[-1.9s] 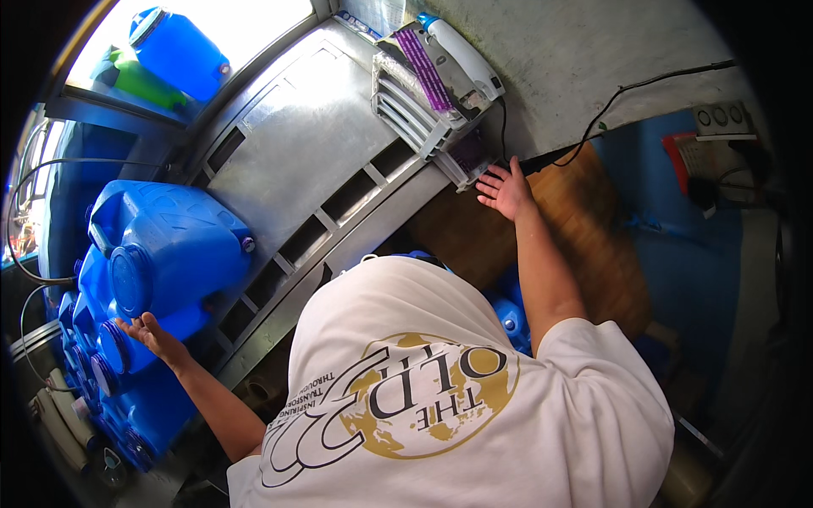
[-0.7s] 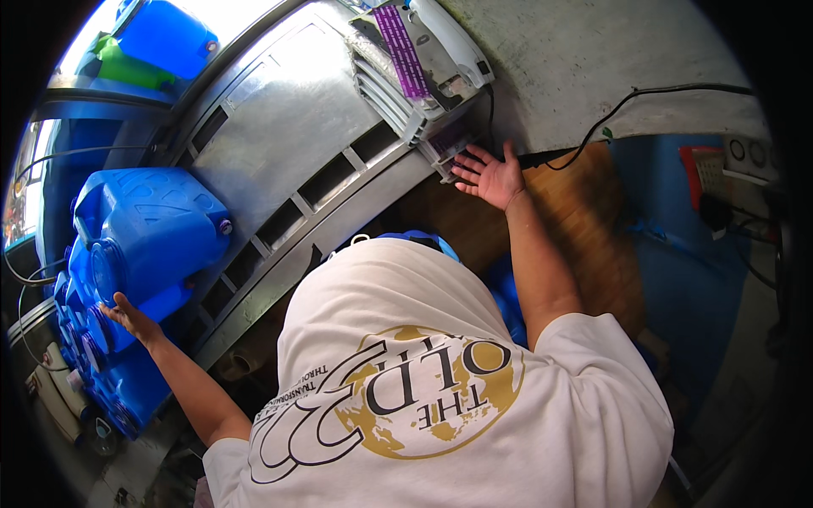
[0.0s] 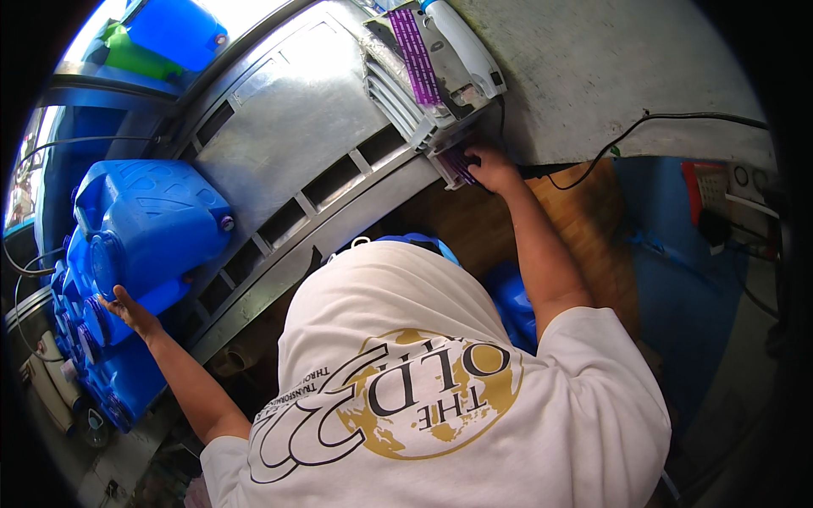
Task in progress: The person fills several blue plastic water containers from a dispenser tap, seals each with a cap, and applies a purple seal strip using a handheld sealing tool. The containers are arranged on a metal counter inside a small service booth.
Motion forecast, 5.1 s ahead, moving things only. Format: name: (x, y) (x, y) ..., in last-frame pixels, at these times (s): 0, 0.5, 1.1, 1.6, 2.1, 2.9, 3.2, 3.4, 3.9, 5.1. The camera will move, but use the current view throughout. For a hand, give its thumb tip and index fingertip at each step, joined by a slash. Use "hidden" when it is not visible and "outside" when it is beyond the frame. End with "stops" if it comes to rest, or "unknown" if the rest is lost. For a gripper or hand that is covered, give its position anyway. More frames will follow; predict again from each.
purple plastic seal band: hidden (473, 170) (377, 198) (166, 286) (198, 242) (147, 278) (123, 253) (140, 264) (141, 261) (133, 248)
right hand: (466, 167)/(464, 151) (477, 176)/(476, 172) (374, 195)/(371, 188) (163, 301)/(156, 285) (191, 254)/(185, 251) (142, 266)/(142, 260) (123, 230)/(125, 224) (114, 221)/(121, 213) (105, 217)/(117, 201) (489, 79)/(503, 69)

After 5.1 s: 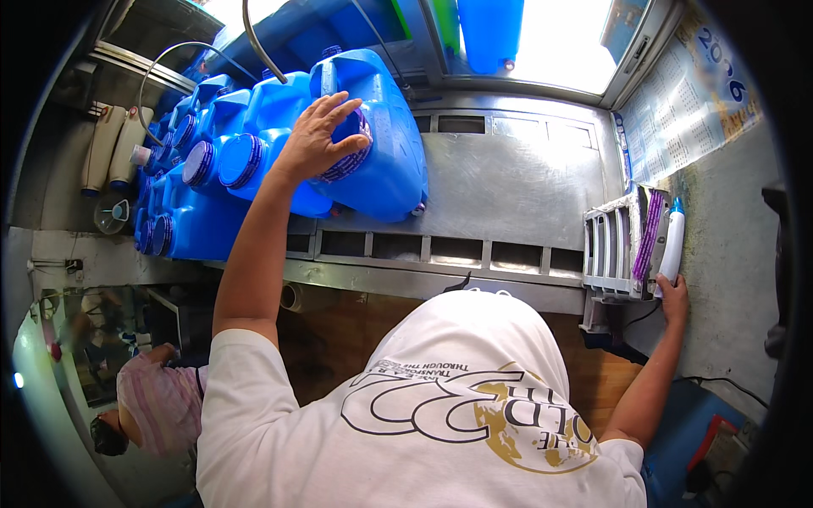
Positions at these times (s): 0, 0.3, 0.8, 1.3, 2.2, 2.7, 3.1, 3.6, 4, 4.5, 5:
purple plastic seal band: (357, 155) (353, 162) (361, 153) (361, 153) (360, 151) (346, 173) stops
white heat gun with blue nozzle: (673, 244) (667, 238) (530, 185) (446, 173) (446, 152) (443, 159) (419, 109) (390, 89) (392, 89) (388, 91) (433, 121)
left hand: (369, 145)/(357, 100) (359, 161)/(343, 92) (362, 178)/(356, 96) unknown
right hand: (661, 276)/(670, 273) (663, 270)/(657, 261) (581, 235)/(548, 204) (489, 211)/(477, 181) (491, 177)/(476, 154) (492, 190)/(479, 158) (468, 134)/(466, 103) (452, 108)/(440, 69) (463, 113)/(447, 73) (445, 111)/(439, 71) (499, 153)/(482, 105)

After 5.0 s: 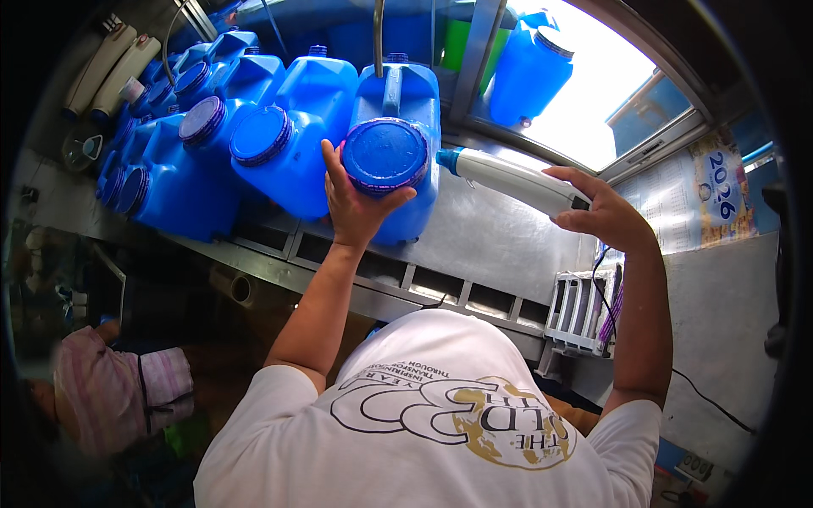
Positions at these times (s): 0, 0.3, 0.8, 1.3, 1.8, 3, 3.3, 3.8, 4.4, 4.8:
white heat gun with blue nozzle: (513, 182) (513, 180) (518, 175) (510, 183) (504, 196) (515, 194) (501, 209) (498, 210) (454, 191) (430, 129)
left hand: (415, 197)/(322, 144) (414, 196)/(319, 142) (422, 190)/(318, 153) (422, 189)/(318, 153) (421, 192)/(321, 152) (401, 200)/(326, 144) (400, 208)/(323, 153) (415, 199)/(326, 149) (418, 196)/(325, 150) (407, 204)/(323, 142)
right hand: (555, 228)/(544, 177) (556, 224)/(543, 175) (562, 220)/(547, 170) (556, 225)/(537, 172) (558, 242)/(537, 183) (563, 250)/(548, 191) (552, 262)/(536, 199) (558, 262)/(533, 196) (510, 242)/(484, 172) (475, 172)/(462, 118)

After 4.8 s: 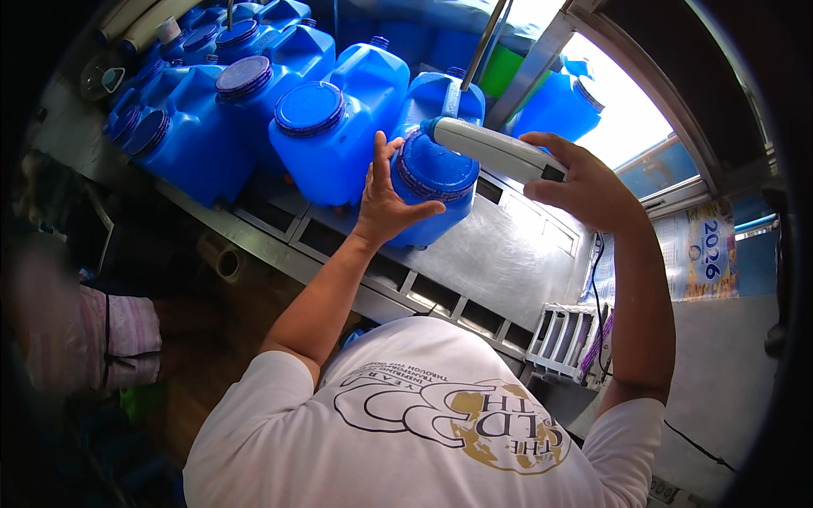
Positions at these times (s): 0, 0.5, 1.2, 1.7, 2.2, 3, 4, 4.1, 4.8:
white heat gun with blue nozzle: (494, 150) (515, 170) (481, 150) (534, 241) (504, 263) (514, 253) (498, 267) (502, 261) (476, 270)
left hand: (444, 212)/(378, 133) (437, 215)/(399, 117) (442, 213)/(399, 116) (392, 129)/(407, 109) (371, 139)/(389, 117) (394, 133)/(411, 112) (388, 143)/(398, 117) (387, 142)/(396, 117) (398, 143)/(408, 118)
right hand: (528, 198)/(522, 147) (543, 223)/(545, 170) (509, 192)/(514, 145) (554, 297)/(562, 254) (521, 324)/(530, 278) (523, 312)/(534, 272) (498, 330)/(513, 288) (503, 327)/(520, 287) (478, 333)/(502, 291)

